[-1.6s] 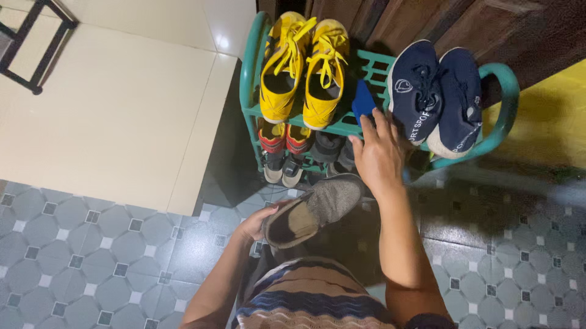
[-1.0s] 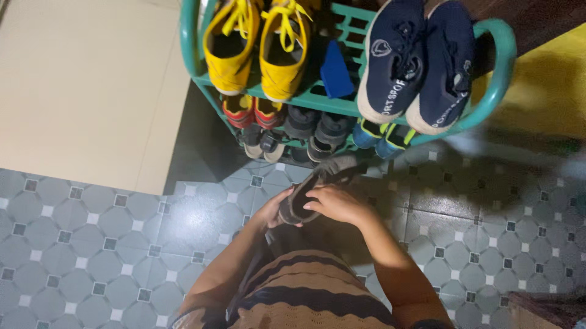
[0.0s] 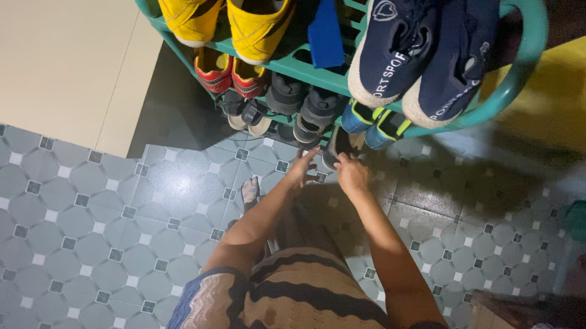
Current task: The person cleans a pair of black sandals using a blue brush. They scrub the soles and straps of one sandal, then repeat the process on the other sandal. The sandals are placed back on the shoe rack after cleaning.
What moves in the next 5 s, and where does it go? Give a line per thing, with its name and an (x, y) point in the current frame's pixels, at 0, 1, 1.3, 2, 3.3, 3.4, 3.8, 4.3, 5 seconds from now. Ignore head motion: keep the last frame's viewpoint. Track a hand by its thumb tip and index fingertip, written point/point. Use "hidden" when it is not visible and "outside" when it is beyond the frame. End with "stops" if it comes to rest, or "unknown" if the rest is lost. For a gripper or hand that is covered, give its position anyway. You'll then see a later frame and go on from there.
black strappy sandal: (287, 133) (287, 133) (287, 133) (264, 132) (262, 139) (265, 141) (264, 143) (262, 155) (262, 143)
left hand: (317, 149)/(302, 147) (316, 135)/(298, 133) (323, 135)/(302, 132) (246, 123)/(235, 119) (252, 130)/(260, 126) (252, 136)/(256, 127) (244, 149)/(250, 142) (224, 178)/(232, 165) (189, 179)/(205, 157)
right hand: (336, 164)/(340, 159) (341, 149)/(344, 144) (338, 150)/(343, 140) (253, 131)/(254, 128) (246, 146)/(247, 141) (248, 148)/(249, 144) (272, 152)/(274, 145) (274, 148)/(287, 136) (283, 81)/(288, 67)

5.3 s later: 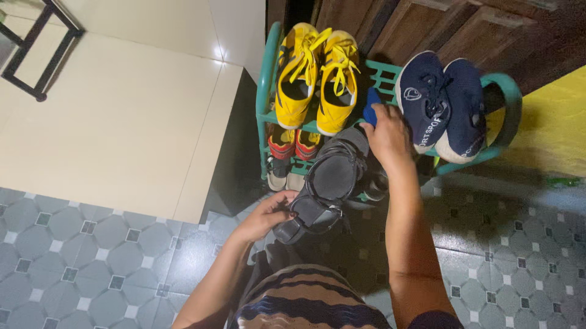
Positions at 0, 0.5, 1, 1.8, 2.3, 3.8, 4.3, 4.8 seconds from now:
black strappy sandal: (326, 183) (345, 156) (377, 138) (383, 129) (381, 118) (389, 112) stops
blue brush: (372, 105) (374, 147) (435, 90) (472, 72) (464, 93) (493, 83) (490, 92) (490, 92)
left hand: (290, 216)/(300, 197) (312, 189)/(321, 170) (341, 176)/(346, 154) (352, 172)/(355, 152) (356, 159)/(361, 139) (372, 133)/(366, 114) (376, 135)/(372, 120) (403, 121)/(410, 105)
right hand: (364, 123)/(374, 105) (386, 166)/(377, 148) (451, 117)/(444, 91) (484, 96)/(482, 72) (485, 110)/(480, 95) (484, 107)/(495, 93) (430, 126)/(432, 106) (432, 109)/(429, 99)

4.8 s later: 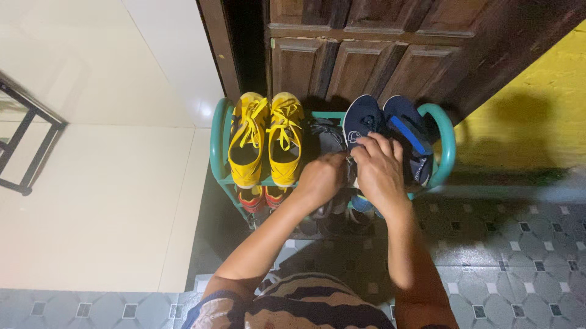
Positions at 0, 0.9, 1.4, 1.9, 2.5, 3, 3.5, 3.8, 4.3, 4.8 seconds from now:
left hand: (340, 172)/(344, 156) (337, 158)/(337, 149) (334, 150)/(330, 146) (323, 144)/(322, 152) (340, 149)/(338, 146) (321, 152)/(318, 136) (320, 160)/(322, 151) (321, 162)/(323, 151) (327, 143)/(326, 139) (320, 147)/(318, 145)
right hand: (359, 162)/(355, 153) (350, 148)/(348, 142) (343, 153)/(346, 142) (331, 157)/(339, 149) (330, 155)/(332, 151) (328, 155)/(329, 147) (335, 158)/(338, 148) (332, 155)/(343, 142) (333, 158)/(334, 149) (327, 157)/(333, 151)

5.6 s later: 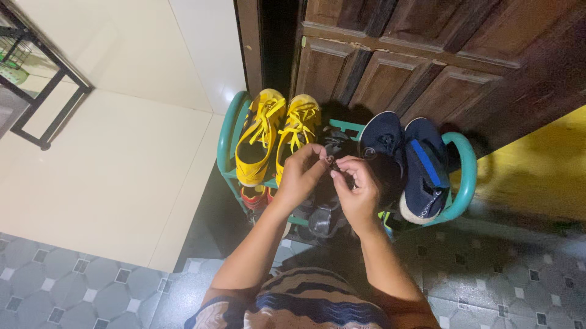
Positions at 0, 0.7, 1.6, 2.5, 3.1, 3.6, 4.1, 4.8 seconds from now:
left hand: (325, 162)/(324, 157) (322, 161)/(324, 163) (324, 164)/(327, 162) (330, 174)/(330, 162) (331, 176)/(332, 160) (328, 176)/(330, 162) stops
right hand: (333, 173)/(339, 166) (334, 175)/(337, 167) (334, 175)/(336, 167) (340, 173)/(341, 165) (343, 170)/(342, 162) (350, 174)/(344, 165) (346, 173)/(346, 164) (337, 177)/(341, 169)

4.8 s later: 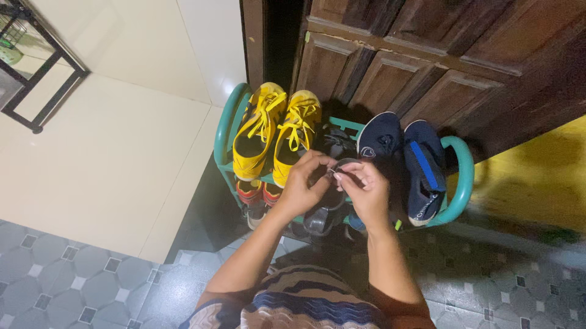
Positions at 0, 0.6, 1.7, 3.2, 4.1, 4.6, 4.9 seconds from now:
left hand: (330, 178)/(332, 163) (327, 161)/(324, 162) (331, 170)/(332, 165) (334, 179)/(340, 163) (332, 178)/(336, 165) (331, 176)/(331, 163) (326, 174)/(328, 157)
right hand: (339, 176)/(343, 168) (336, 177)/(341, 171) (337, 176)/(341, 170) (343, 178)/(347, 163) (353, 179)/(350, 169) (359, 173)/(351, 162) (338, 178)/(348, 155)

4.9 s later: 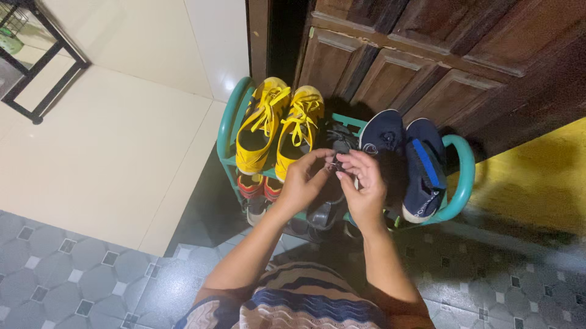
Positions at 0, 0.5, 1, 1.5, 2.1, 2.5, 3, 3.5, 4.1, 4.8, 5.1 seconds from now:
left hand: (327, 171)/(330, 154) (332, 161)/(333, 152) (331, 174)/(334, 161) (326, 174)/(329, 159) (347, 184)/(331, 180) (335, 182)/(330, 176) (332, 187)/(333, 176) (326, 181)/(325, 172) (326, 180)/(325, 166) (316, 200)/(308, 195) (316, 200)/(317, 202)
right hand: (339, 175)/(350, 153) (337, 180)/(345, 154) (346, 168)/(346, 161) (351, 161)/(348, 153) (342, 169)/(341, 159) (347, 161)/(348, 151) (343, 161)/(344, 150) (348, 170)/(347, 158) (340, 195)/(339, 178) (336, 207)/(348, 183) (333, 215)/(345, 189)

